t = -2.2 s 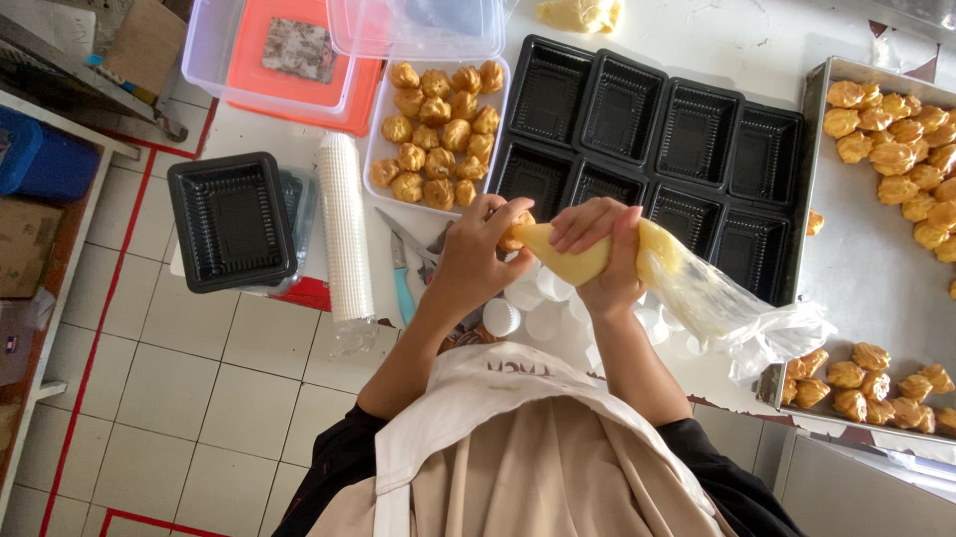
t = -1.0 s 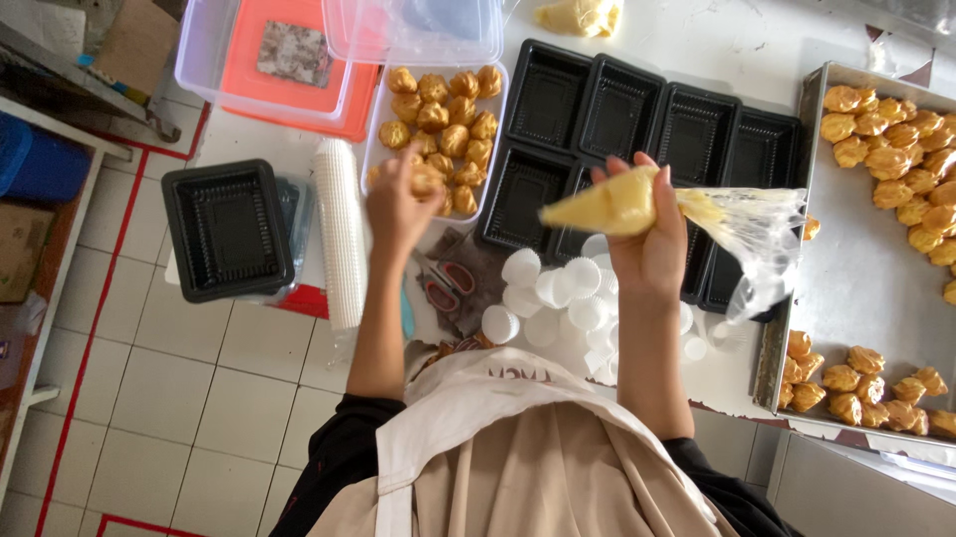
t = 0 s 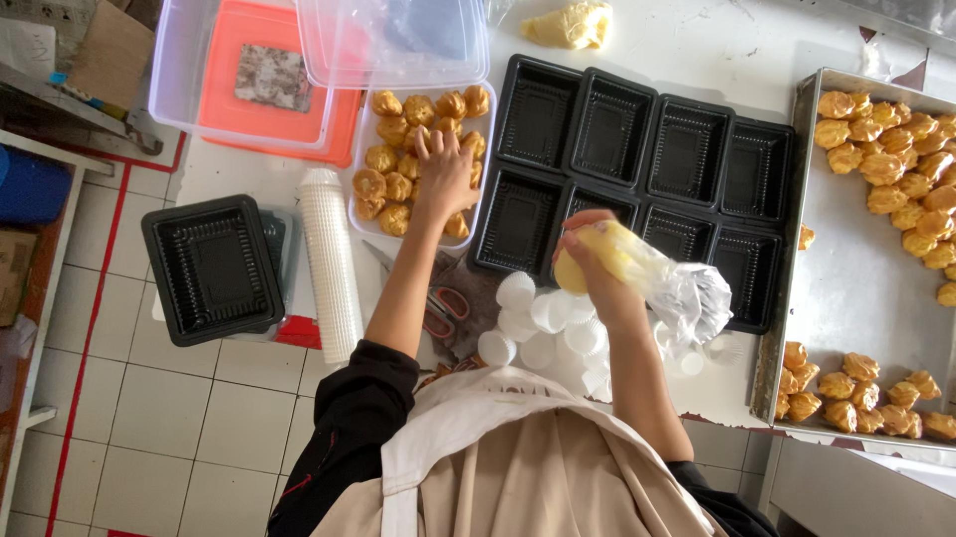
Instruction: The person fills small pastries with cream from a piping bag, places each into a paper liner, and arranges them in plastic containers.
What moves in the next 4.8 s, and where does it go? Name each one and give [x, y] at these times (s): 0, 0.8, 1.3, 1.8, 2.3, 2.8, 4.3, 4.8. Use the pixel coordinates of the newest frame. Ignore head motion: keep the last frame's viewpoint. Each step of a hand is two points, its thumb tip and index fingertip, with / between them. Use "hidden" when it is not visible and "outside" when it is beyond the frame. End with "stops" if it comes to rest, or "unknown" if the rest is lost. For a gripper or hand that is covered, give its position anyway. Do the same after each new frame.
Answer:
piping bag of yellow cream: [620, 261] [638, 270] [663, 310] [673, 339] [681, 350] [677, 344] [635, 254] [644, 268]
golden choux pastry: [444, 149] [472, 205] [508, 243] [554, 307] [559, 314] [560, 314] [377, 158] [381, 170]
left hand: [476, 191]/[471, 142] [469, 211]/[468, 178] [518, 262]/[512, 219] [571, 324]/[567, 273] [573, 329]/[572, 278] [572, 329]/[573, 276] [411, 183]/[424, 156] [433, 176]/[423, 138]
right hand: [566, 235]/[571, 224] [624, 243]/[595, 235] [672, 266]/[641, 290] [687, 284]/[630, 319] [711, 297]/[652, 331] [708, 292]/[652, 330] [603, 241]/[590, 230] [596, 254]/[606, 248]

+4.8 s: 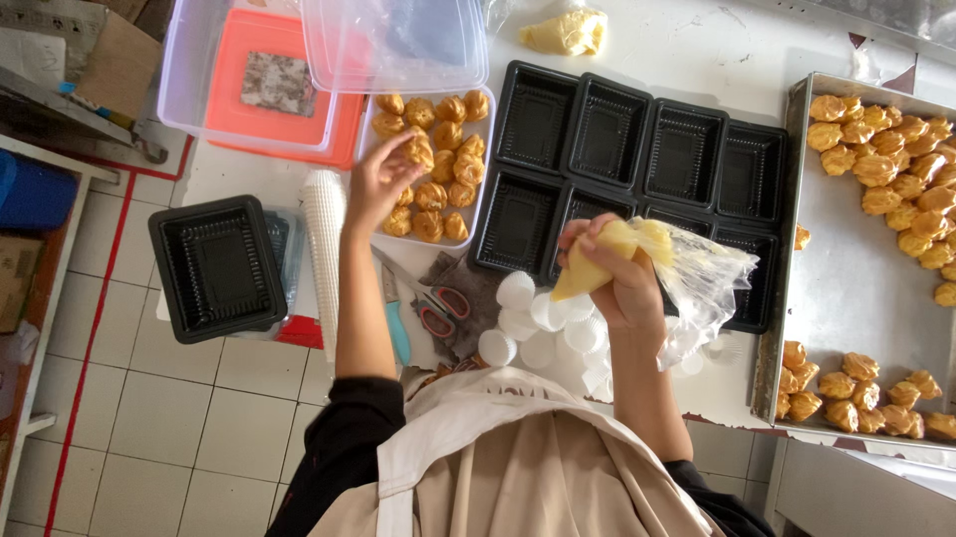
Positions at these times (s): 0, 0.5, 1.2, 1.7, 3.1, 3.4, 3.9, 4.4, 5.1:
piping bag of yellow cream: [630, 251] [656, 261] [658, 292] [670, 298] [594, 268] [560, 305] [555, 294] [514, 256] [520, 330]
golden choux pastry: [417, 152] [505, 240] [531, 267] [536, 271] [420, 142] stops
left hand: [429, 170]/[419, 135] [492, 249]/[502, 206] [519, 275]/[530, 232] [521, 274]/[534, 231] [483, 231]/[466, 149] [568, 308]/[578, 237] [587, 320]/[628, 291] [529, 246]/[533, 275] [574, 432]/[579, 422]
right hand: [585, 239]/[594, 232] [682, 201]/[639, 242] [667, 229]/[613, 272] [690, 234]/[633, 281] [591, 232]/[570, 257] [527, 264]/[523, 275] [544, 261]/[536, 255] [509, 285]/[499, 286] [498, 284]/[462, 265]

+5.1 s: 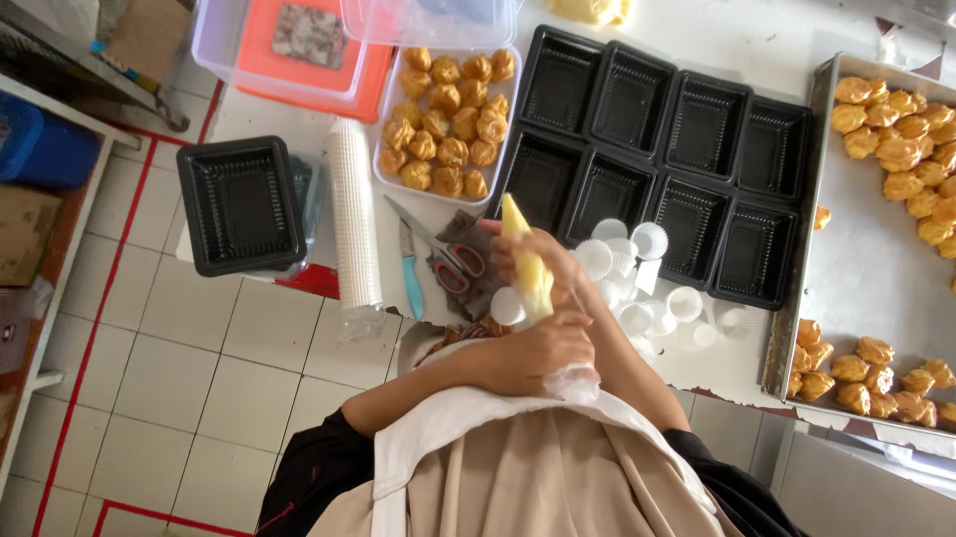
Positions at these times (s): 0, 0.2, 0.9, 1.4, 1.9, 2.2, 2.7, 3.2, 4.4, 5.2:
piping bag of yellow cream: [533, 283] [515, 293] [513, 321] [514, 321] [506, 320] [503, 328] [502, 333] [503, 340] [500, 313] [507, 324]
golden choux pastry: [414, 82] [414, 82] [414, 82] [408, 72] [452, 172] [474, 219] [488, 252] [489, 258] [405, 81] [402, 90]
golden choux pastry: hidden hidden hidden hidden hidden hidden hidden hidden [411, 59] [437, 128]
left hand: [585, 383]/[590, 374] [534, 376]/[569, 346] [401, 133]/[400, 106] [405, 112]/[396, 98] [437, 185]/[450, 167] [464, 236]/[478, 215] [473, 285]/[497, 257] [467, 288]/[500, 265] [410, 81]/[383, 73] [454, 136]/[424, 110]
right hand: [513, 237]/[478, 221] [491, 277]/[486, 267] [482, 301]/[480, 304] [486, 298]/[488, 307] [482, 292]/[476, 298] [484, 287]/[473, 300] [483, 285]/[479, 304] [486, 284]/[483, 307] [488, 338]/[481, 290] [471, 333]/[478, 303]

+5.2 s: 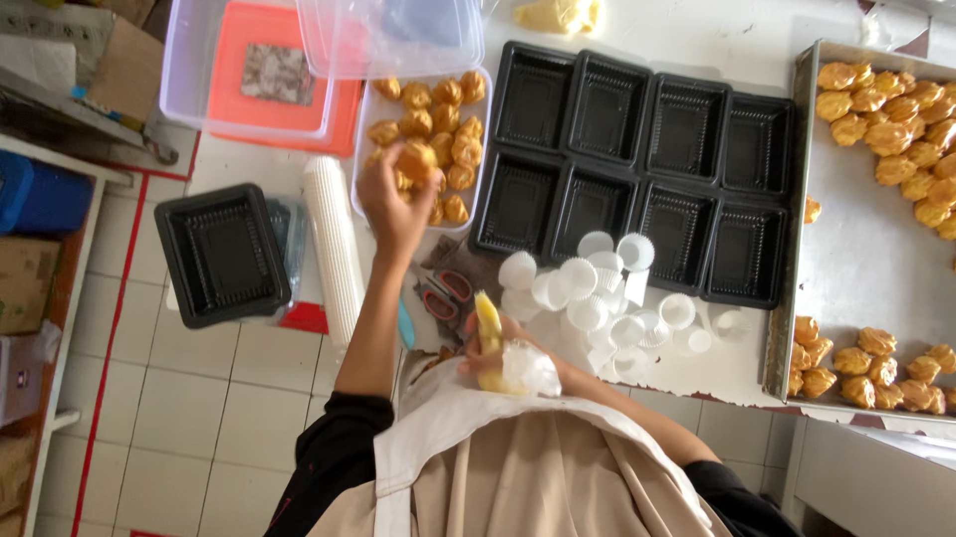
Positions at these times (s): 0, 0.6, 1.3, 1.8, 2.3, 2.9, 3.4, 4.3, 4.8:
piping bag of yellow cream: [500, 355] [497, 369] [498, 373] [498, 373] [486, 360] [501, 352] [488, 368] [500, 381] [494, 375]
golden choux pastry: [417, 160] [453, 279] [460, 308] [461, 311] [394, 204] [380, 103] [378, 112] hidden hidden
golden choux pastry: [417, 122] [417, 122] [417, 122] [417, 122] [417, 122] [417, 122] [410, 159] [408, 222] [420, 231]
left hand: [435, 166]/[403, 143] [460, 293]/[452, 258] [461, 327]/[469, 294] [464, 330]/[469, 293] [412, 214]/[397, 187] [421, 134]/[404, 122] [396, 162]/[386, 158] [397, 223]/[385, 218] [411, 228]/[401, 226]
right hand: [464, 368]/[470, 334] [468, 336]/[461, 349] [472, 328]/[468, 350] [476, 324]/[480, 353] [477, 330]/[460, 344] [488, 316]/[470, 337] [467, 394]/[440, 321] [449, 400]/[438, 368] [450, 362]/[453, 381]

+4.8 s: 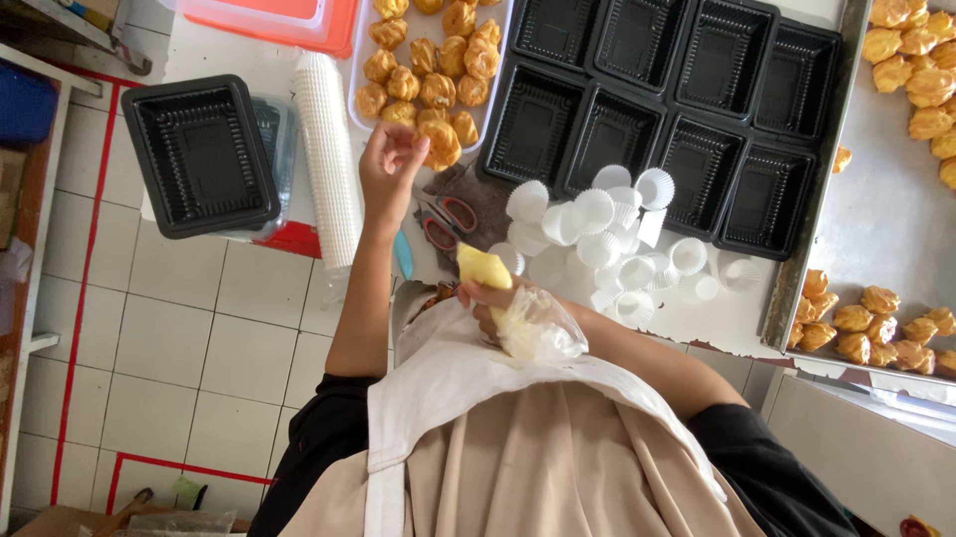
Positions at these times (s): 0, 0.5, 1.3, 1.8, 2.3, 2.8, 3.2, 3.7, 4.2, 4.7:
piping bag of yellow cream: [511, 303] [499, 299] [509, 301] [512, 302] [512, 304] [520, 296] [517, 295] [525, 269] [534, 261] [576, 222]
golden choux pastry: [438, 143] [439, 171] [475, 214] [486, 227] [488, 226] [441, 91] hidden hidden hidden hidden
left hand: [426, 141]/[415, 138] [425, 158]/[439, 147] [472, 202]/[483, 196] [482, 210]/[481, 217] [490, 213]/[482, 220] [431, 72]/[435, 77] [498, 106]/[489, 70] [523, 290]/[561, 228] [540, 269]/[525, 252] [583, 274]/[563, 213]
right hand: [466, 286]/[466, 307] [469, 301]/[453, 282] [485, 249]/[476, 281] [483, 251]/[487, 283] [484, 247]/[495, 283] [480, 249]/[490, 280] [490, 268]/[491, 276] [498, 238]/[473, 245] [522, 254]/[506, 226] [539, 226]/[546, 186]

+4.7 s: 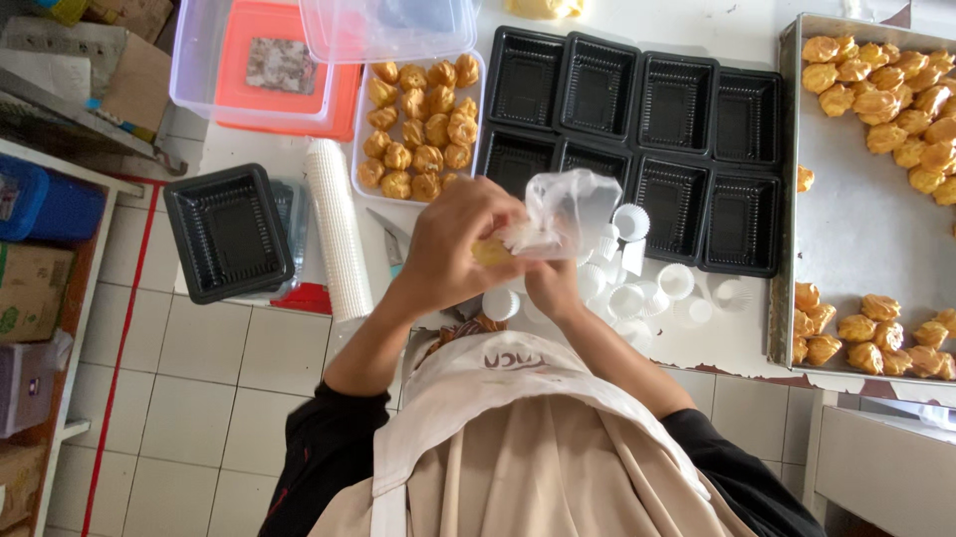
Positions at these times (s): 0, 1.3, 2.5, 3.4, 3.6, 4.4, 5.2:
piping bag of yellow cream: [535, 231] [508, 236] [611, 212] [644, 189] [645, 195] [652, 197] [643, 151]
golden choux pastry: [439, 98] [439, 98] [440, 108] [526, 191] [530, 191] [537, 191] [428, 97]
left hand: [538, 263]/[511, 213] [589, 281]/[574, 308] [447, 123]/[441, 88] [540, 212]/[532, 164] [543, 212]/[537, 163] [548, 213]/[544, 162] [446, 105]/[428, 75]
right hand: [512, 248]/[513, 212] [487, 194]/[448, 171] [595, 186]/[577, 219] [633, 144]/[584, 203] [636, 148]/[590, 209] [652, 151]/[607, 210] [623, 127]/[608, 125]

